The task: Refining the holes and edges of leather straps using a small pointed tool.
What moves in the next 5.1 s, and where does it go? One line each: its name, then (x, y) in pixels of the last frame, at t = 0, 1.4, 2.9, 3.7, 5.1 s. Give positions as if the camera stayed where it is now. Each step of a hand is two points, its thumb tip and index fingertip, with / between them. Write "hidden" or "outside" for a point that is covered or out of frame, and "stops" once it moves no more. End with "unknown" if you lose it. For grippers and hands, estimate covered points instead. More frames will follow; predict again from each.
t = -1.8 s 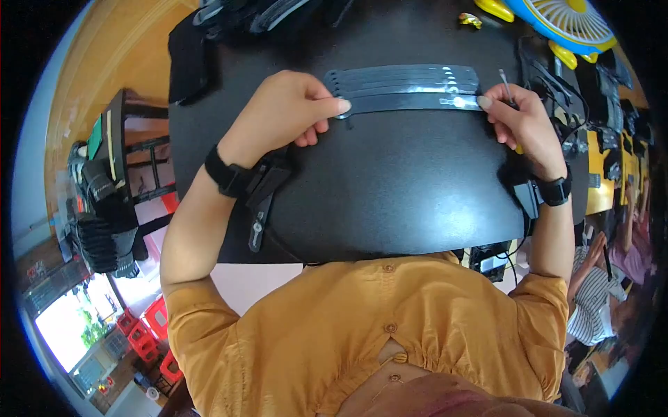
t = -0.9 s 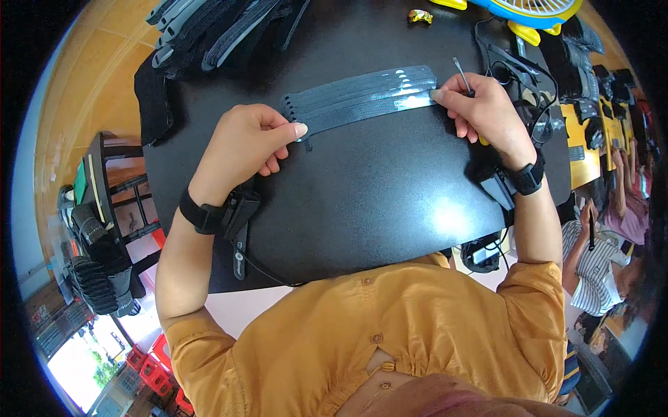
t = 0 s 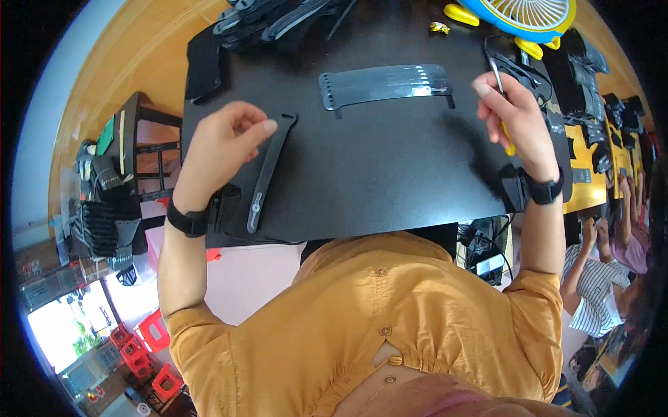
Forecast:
yellow-handled pointed tool: (503, 109) (372, 191) (338, 194) (361, 219) (339, 189)
thin stack of black straps: (268, 170) (335, 217) (276, 148) (260, 155) (262, 152)
left hand: (272, 127)/(265, 123) (334, 252)/(357, 234) (286, 159)/(310, 144) (296, 169)/(311, 151) (311, 167)/(321, 154)
right hand: (480, 87)/(474, 92) (351, 155)/(325, 150) (338, 193)/(332, 201) (341, 194)/(335, 205) (342, 195)/(343, 195)

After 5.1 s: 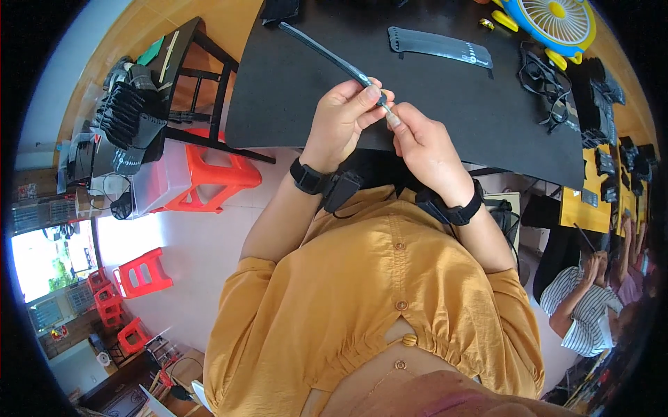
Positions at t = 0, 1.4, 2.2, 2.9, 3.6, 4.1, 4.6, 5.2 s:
yellow-handled pointed tool: (390, 114) (400, 110) (428, 128) (478, 331) (488, 347) (484, 334) (547, 382) (398, 118)
thin stack of black straps: (334, 59) (361, 68) (357, 78) (344, 81) (346, 76) (346, 77) (345, 79) (347, 89)
left hand: (370, 88)/(380, 82) (389, 94)/(382, 113) (353, 109)/(357, 131) (339, 103)/(347, 125) (346, 101)/(351, 122) (345, 101)/(350, 122) (339, 101)/(346, 124) (345, 109)/(357, 131)
right hand: (393, 117)/(391, 122) (409, 114)/(395, 95) (426, 96)/(407, 66) (582, 362)/(593, 346) (534, 416)/(547, 412) (533, 408)/(550, 404) (534, 408)/outside (362, 120)/(359, 104)

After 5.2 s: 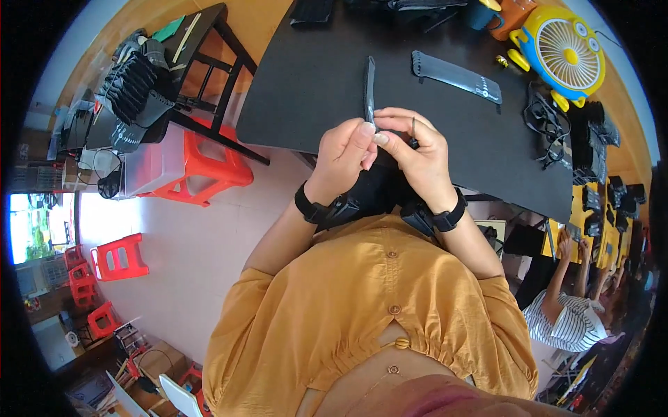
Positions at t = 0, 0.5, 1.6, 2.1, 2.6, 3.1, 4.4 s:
yellow-handled pointed tool: (413, 140) (417, 144) (387, 137) (471, 148) (493, 160) (510, 169) (510, 150)
black strap with white logo: hidden hidden hidden hidden (490, 153) (501, 147) (453, 123)
thin stack of black straps: (369, 104) (365, 100) (380, 126) (441, 138) (447, 148) (445, 153) (373, 61)
left hand: (366, 123)/(372, 145) (384, 127)/(380, 150) (393, 150)/(393, 137) (406, 160)/(410, 154) (456, 157)/(451, 161) (417, 156)/(416, 168) (417, 111)/(413, 114)
right hand: (379, 135)/(379, 120) (391, 128)/(387, 124) (398, 129)/(393, 121) (493, 112)/(472, 111) (472, 146)/(455, 142) (537, 147)/(524, 140) (487, 138)/(484, 133)

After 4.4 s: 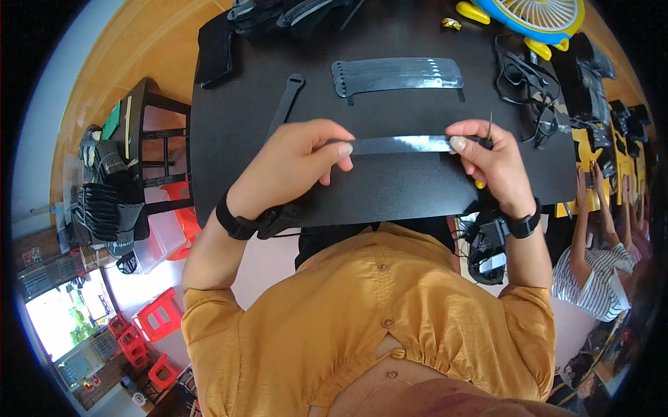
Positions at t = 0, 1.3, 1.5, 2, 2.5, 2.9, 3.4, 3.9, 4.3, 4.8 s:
yellow-handled pointed tool: (486, 146) (492, 93) (490, 93) (486, 92) (483, 87) (508, 120) (613, 349) (430, 311) (381, 168) (378, 166)
black strap with white logo: (401, 145) (402, 93) (400, 93) (400, 94) (400, 89) stops
thin stack of black straps: (283, 109) (283, 109) (283, 109) (283, 109) (283, 109) (283, 109) (276, 124) (276, 147) (332, 160) (296, 132)
left hand: (351, 149)/(352, 148) (349, 96)/(335, 105) (344, 97)/(332, 107) (344, 98)/(331, 106) (345, 93)/(330, 101) (303, 94)/(291, 96) (266, 153)/(248, 158) (263, 160)/(274, 159) (333, 184)/(337, 176) (323, 164)/(344, 149)
right hand: (454, 140)/(450, 132) (465, 90)/(468, 96) (462, 90)/(466, 97) (461, 92)/(464, 98) (461, 87)/(462, 88) (495, 82)/(478, 83) (592, 385)/(561, 406) (426, 292)/(397, 287) (345, 161)/(342, 160) (364, 149)/(362, 156)

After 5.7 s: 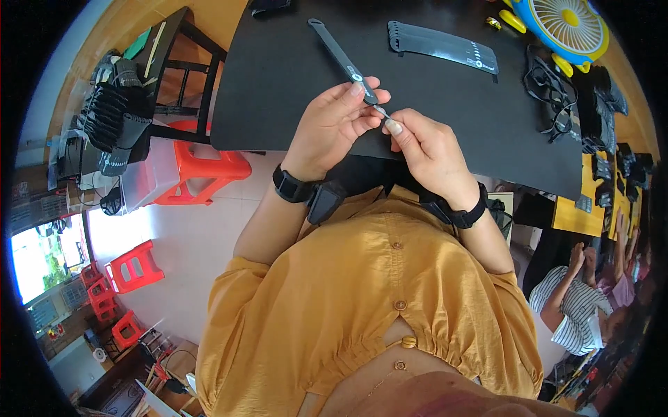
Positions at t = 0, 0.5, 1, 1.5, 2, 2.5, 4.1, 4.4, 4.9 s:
yellow-handled pointed tool: (386, 118) (386, 116) (384, 113) (386, 110) (386, 110) (387, 115) (364, 125) stops
thin stack of black straps: (344, 62) (339, 62) (334, 61) (337, 63) (338, 63) (348, 66) (323, 81) (337, 83) (332, 87)
left hand: (352, 86)/(376, 81) (352, 87)/(372, 83) (354, 88)/(370, 83) (356, 86)/(370, 84) (358, 85)/(373, 85) (362, 86)/(376, 96) (332, 94)/(341, 112) (340, 103)/(346, 118) (345, 110)/(344, 114)
right hand: (394, 129)/(393, 129) (394, 127)/(393, 129) (391, 123)/(394, 129) (391, 118)/(392, 128) (390, 119)/(392, 123) (394, 121)/(377, 93) (371, 132)/(356, 109) stops

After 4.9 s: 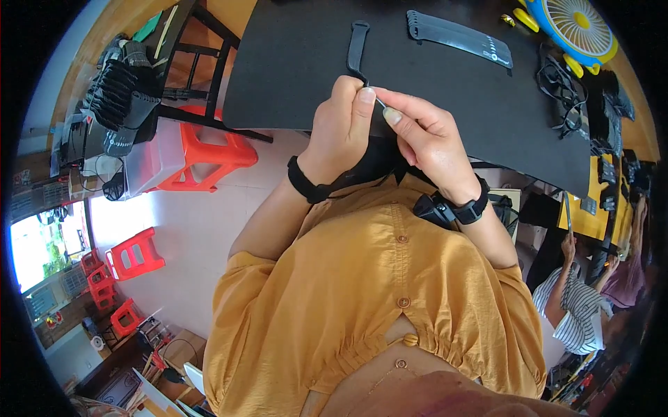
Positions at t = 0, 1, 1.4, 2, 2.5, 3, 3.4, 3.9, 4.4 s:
yellow-handled pointed tool: (385, 107) (383, 113) (383, 117) (401, 119) (400, 120) (403, 111) (391, 106) (369, 98) (364, 98)
thin stack of black straps: (355, 67) (367, 68) (367, 72) (367, 75) (366, 77) (367, 72) (363, 71) (376, 56) (375, 57)
left hand: (366, 91)/(364, 96) (362, 101)/(363, 87) (358, 105)/(361, 91) (352, 109)/(361, 98) (355, 111)/(364, 102) (357, 98)/(362, 93) (364, 99)/(364, 94) (343, 80)/(352, 79) (343, 86)/(349, 84)
right hand: (392, 114)/(376, 93) (391, 117)/(374, 93) (393, 122)/(374, 99) (396, 132)/(375, 106) (394, 131)/(375, 107) (380, 107)/(378, 91) (385, 103)/(379, 89) (380, 109)/(377, 107) (374, 109)/(370, 110)

